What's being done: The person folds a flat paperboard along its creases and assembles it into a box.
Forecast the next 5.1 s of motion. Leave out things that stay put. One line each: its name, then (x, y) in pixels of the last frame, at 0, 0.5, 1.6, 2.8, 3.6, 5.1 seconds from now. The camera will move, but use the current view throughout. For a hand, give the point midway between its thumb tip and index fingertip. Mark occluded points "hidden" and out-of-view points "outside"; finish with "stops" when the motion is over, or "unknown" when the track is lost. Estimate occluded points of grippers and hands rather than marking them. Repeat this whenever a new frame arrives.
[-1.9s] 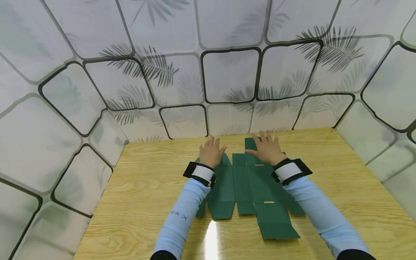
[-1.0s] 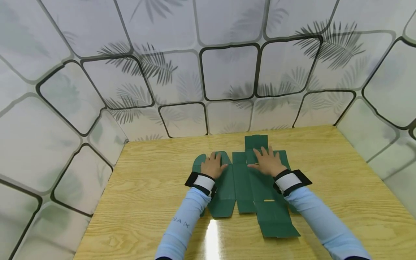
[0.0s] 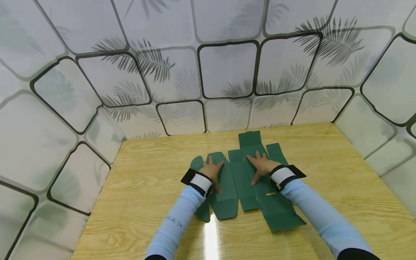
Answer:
green paperboard box blank: (246, 180) (245, 181) (248, 184) (244, 179) (242, 179) (235, 167)
left hand: (223, 175) (232, 187) (251, 191) (254, 185) (254, 184) (245, 170)
right hand: (248, 169) (244, 169) (229, 164) (215, 166) (236, 138) (237, 138)

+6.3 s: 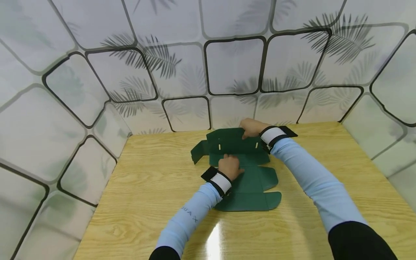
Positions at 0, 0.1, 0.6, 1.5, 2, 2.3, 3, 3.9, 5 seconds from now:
left hand: (240, 166) (241, 158) (205, 123) (226, 136) (225, 142) (226, 144) (226, 142) (205, 169) (227, 163)

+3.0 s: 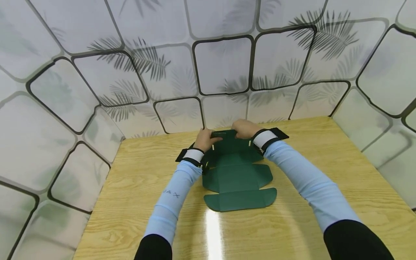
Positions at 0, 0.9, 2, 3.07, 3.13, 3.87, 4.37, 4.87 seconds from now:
left hand: (219, 141) (200, 170) (221, 162) (228, 163) (227, 163) (205, 143) (187, 143) (192, 146)

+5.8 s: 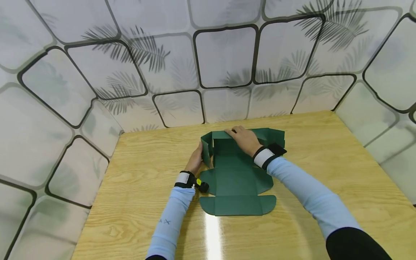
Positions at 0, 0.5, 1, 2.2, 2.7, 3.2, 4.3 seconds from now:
left hand: (205, 142) (214, 145) (217, 145) (217, 146) (218, 145) (213, 143) (212, 144)

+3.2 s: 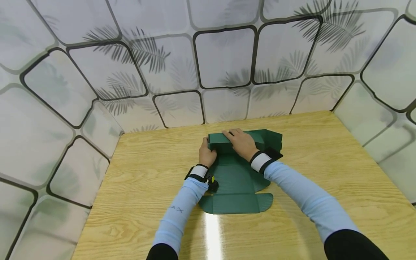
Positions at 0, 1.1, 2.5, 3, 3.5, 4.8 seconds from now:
green paperboard box blank: (233, 165) (233, 164) (231, 161) (226, 154) (225, 155) (229, 158)
left hand: (213, 143) (212, 144) (207, 144) (199, 135) (200, 132) (204, 134)
right hand: (227, 137) (226, 135) (235, 118) (239, 112) (234, 117) (228, 127)

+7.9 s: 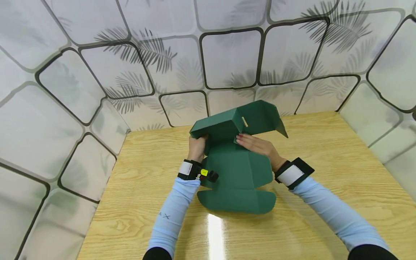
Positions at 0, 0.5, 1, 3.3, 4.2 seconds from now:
green paperboard box blank: (231, 150) (230, 154) (231, 156) (229, 159) (229, 161)
right hand: (241, 147) (240, 151) (240, 156) unknown

